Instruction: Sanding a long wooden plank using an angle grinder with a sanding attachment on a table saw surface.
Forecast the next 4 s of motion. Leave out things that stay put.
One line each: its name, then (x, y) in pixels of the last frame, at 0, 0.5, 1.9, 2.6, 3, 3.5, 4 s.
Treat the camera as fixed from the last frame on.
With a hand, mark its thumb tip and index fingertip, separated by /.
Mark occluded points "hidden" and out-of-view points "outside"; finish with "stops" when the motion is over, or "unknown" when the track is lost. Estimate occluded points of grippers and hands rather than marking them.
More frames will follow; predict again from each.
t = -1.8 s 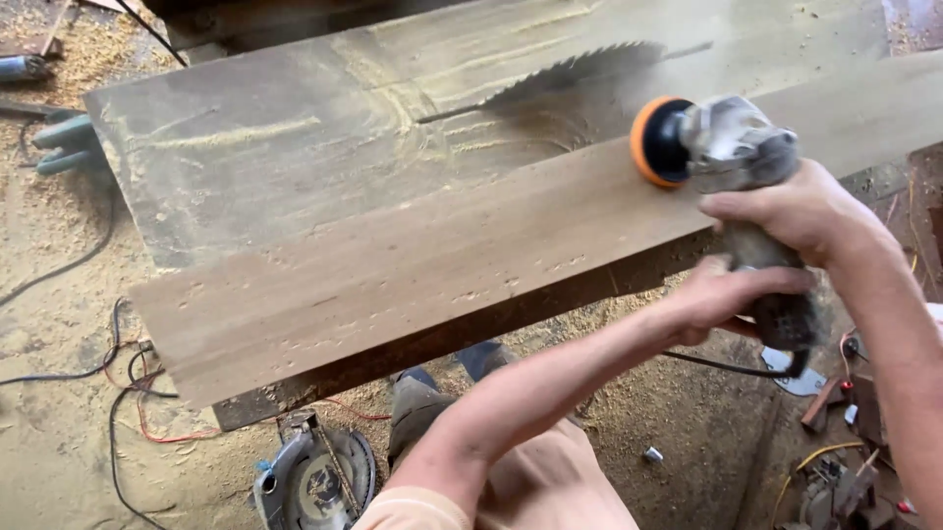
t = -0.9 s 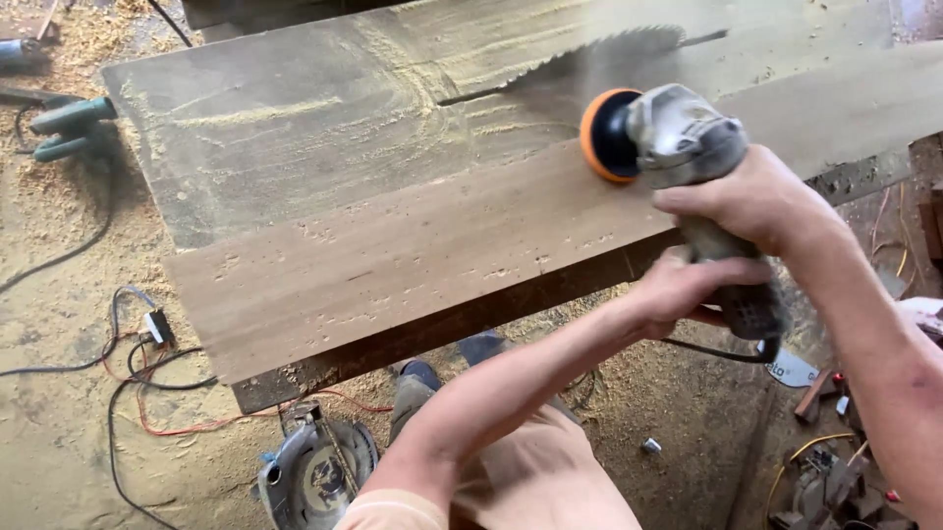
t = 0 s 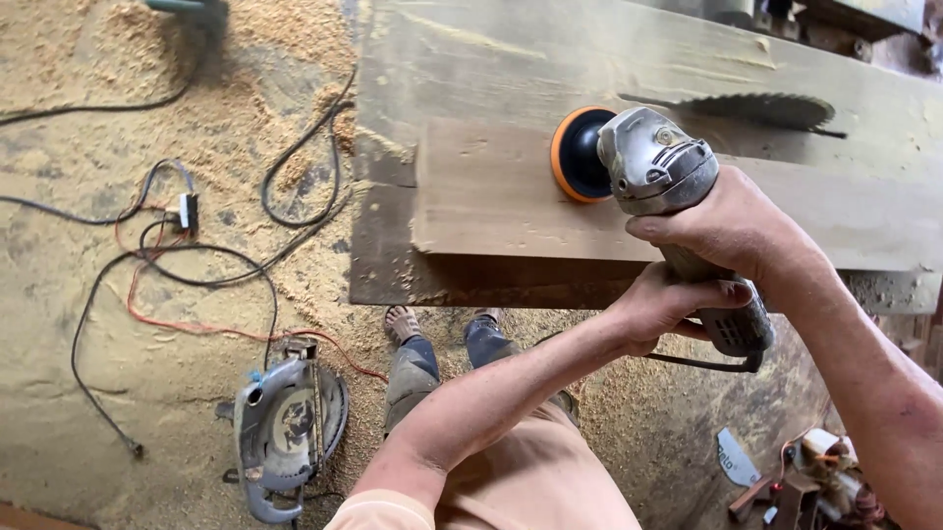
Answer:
angle grinder with orange sanding pad: (673, 211) (586, 185) (822, 230) (905, 258) (802, 244) (664, 203) (534, 232)
left hand: (742, 299)/(742, 282) (664, 261)/(666, 245) (737, 347)/(736, 334) (876, 360)/(843, 360) (823, 334)/(806, 328) (724, 294)/(715, 277) (618, 311)/(618, 288)
right hand: (638, 230)/(652, 213) (545, 206)/(551, 186) (782, 221)/(792, 215) (872, 248)/(878, 242) (759, 243)/(772, 239) (616, 209)/(638, 208) (475, 263)/(515, 233)

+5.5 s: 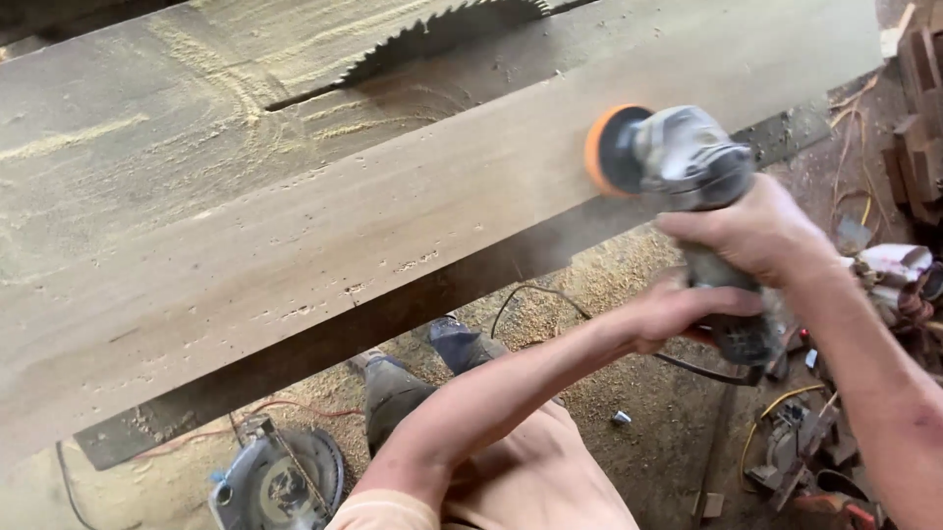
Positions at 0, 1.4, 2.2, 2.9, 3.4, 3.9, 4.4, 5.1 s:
angle grinder with orange sanding pad: (701, 215) (465, 320) (801, 180) (646, 233) (456, 303) (540, 283) (467, 317) (225, 379)
left hand: (756, 303)/(761, 286) (550, 399)/(571, 360) (848, 253)/(836, 257) (715, 314)/(710, 285) (539, 386)/(567, 331) (599, 375)/(631, 342) (529, 413)/(555, 379) (333, 454)/(384, 372)
right hand: (662, 232)/(673, 211) (395, 363)/(443, 318) (756, 179)/(770, 167) (592, 250)/(616, 230) (378, 359)/(413, 310) (495, 313)/(510, 284) (421, 347)/(435, 319) (119, 474)/(172, 397)

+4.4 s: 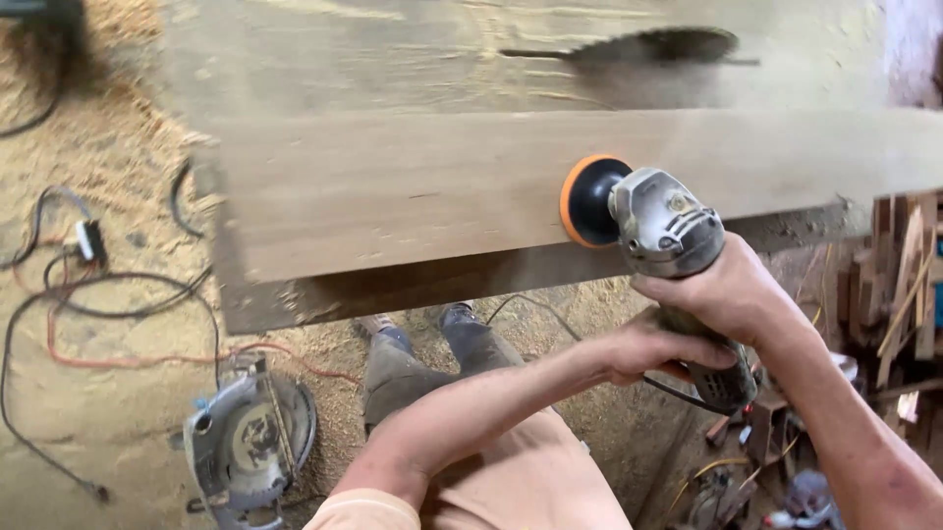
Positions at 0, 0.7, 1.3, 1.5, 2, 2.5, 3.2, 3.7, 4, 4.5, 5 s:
angle grinder with orange sanding pad: (681, 272) (492, 260) (424, 267) (469, 268) (672, 282) (821, 270) (755, 270) (625, 275) (569, 272) (472, 266) (411, 262)
left hand: (726, 361)/(734, 343) (580, 348)/(599, 299) (527, 336)/(549, 299) (565, 340)/(582, 304) (714, 368)/(723, 349) (857, 343)/(844, 342) (800, 352)/(798, 341) (678, 370)/(694, 344) (634, 367)/(648, 347) (563, 352)/(580, 312) (520, 340)/(533, 303)
right hand: (639, 286)/(650, 267) (411, 311)/(448, 261) (342, 325)/(378, 276) (379, 321)/(418, 275) (630, 287)/(643, 276) (785, 273)/(794, 267) (717, 275)/(723, 257) (580, 291)/(591, 274) (517, 302)/(521, 265) (387, 320)/(405, 261) (336, 320)/(343, 271)

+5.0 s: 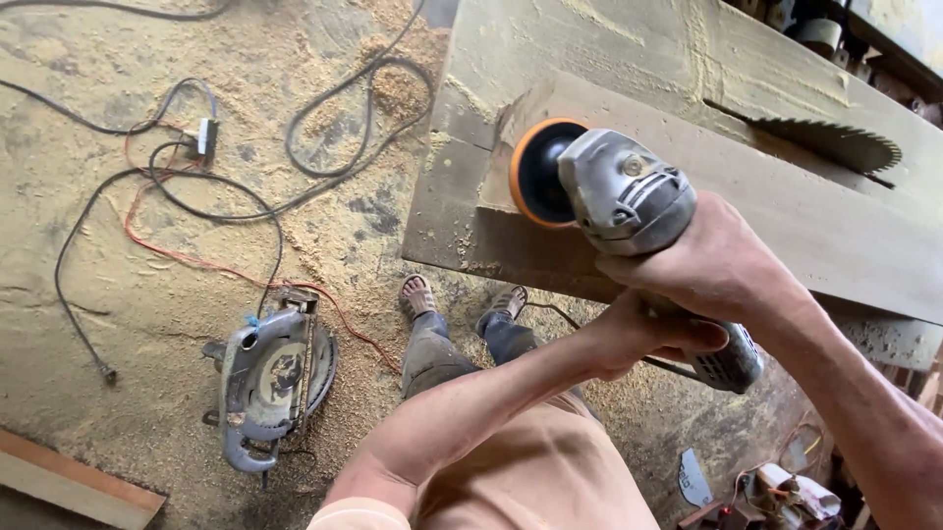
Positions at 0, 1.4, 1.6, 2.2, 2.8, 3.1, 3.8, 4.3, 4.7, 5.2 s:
angle grinder with orange sanding pad: (651, 244) (933, 385) outside outside (834, 349) (795, 329) (654, 268) (647, 259) (803, 293) outside
left hand: (714, 343)/(717, 317) outside/(937, 456) outside outside (860, 438)/(855, 427) (822, 423)/(827, 408) (715, 361)/(714, 331) (714, 346)/(713, 330) (831, 378)/(825, 371) outside
right hand: (610, 268)/(614, 230) (909, 374)/(906, 369) (937, 376)/(942, 374) (932, 371)/(939, 370) (792, 345)/(802, 332) (752, 326)/(765, 319) (603, 284)/(617, 266) (597, 277)/(630, 250) (766, 284)/(770, 266) (881, 302)/(886, 296)

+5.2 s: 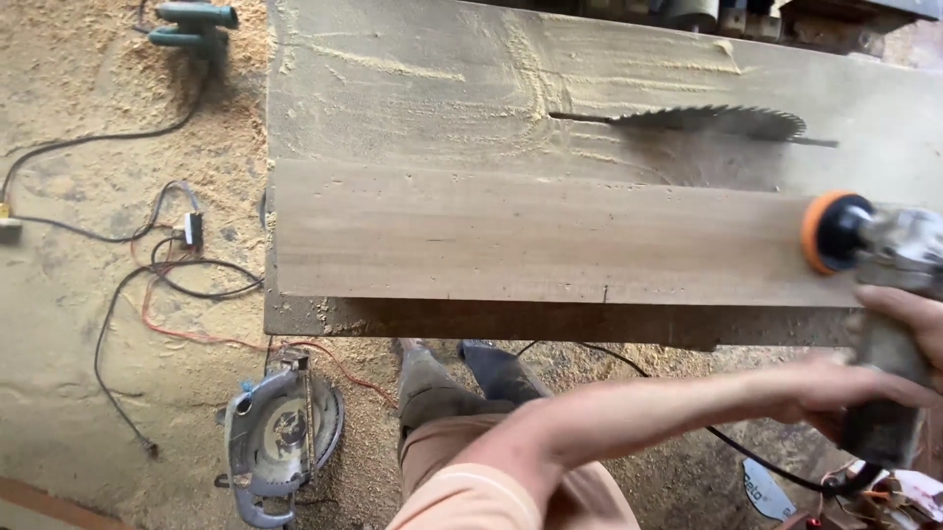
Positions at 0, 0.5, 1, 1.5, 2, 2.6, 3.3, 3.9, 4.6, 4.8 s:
angle grinder with orange sanding pad: (894, 309) (764, 307) (607, 280) (453, 249) (465, 273) (807, 293) outside outside outside outside
left hand: (934, 397)/(913, 398) (796, 401)/(804, 395) (636, 382)/(665, 366) (517, 351)/(542, 323) (538, 367)/(550, 350) (851, 392)/(841, 382) outside outside outside outside
right hand: (810, 276)/(821, 268) (722, 307)/(731, 292) (554, 284)/(570, 274) (388, 274)/(402, 250) (396, 300)/(445, 270) (778, 295)/(797, 288) outside outside outside outside

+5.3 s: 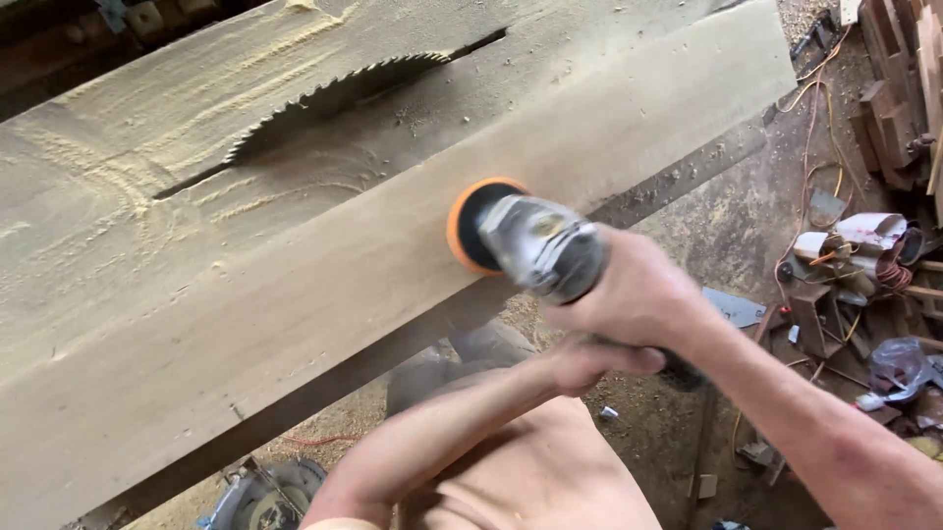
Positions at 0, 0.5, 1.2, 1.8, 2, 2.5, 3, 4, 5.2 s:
angle grinder with orange sanding pad: (575, 280) (593, 251) (854, 101) (785, 100) (736, 117) (621, 160) (835, 97) (741, 195) (651, 186)
left hand: (647, 360)/(656, 315) (676, 335)/(682, 302) (910, 178)/(875, 179) (840, 179)/(838, 171) (803, 194)/(791, 184) (726, 217)/(714, 205) (886, 176)/(858, 180) (794, 280)/(799, 269) (766, 277)/(756, 294)
right hand: (533, 316)/(557, 271) (572, 280)/(594, 244) (819, 96)/(840, 89) (749, 112)/(751, 99) (692, 133)/(712, 113) (592, 193)/(611, 164) (804, 91)/(826, 86) (702, 204)/(713, 200) (533, 276)/(537, 249)

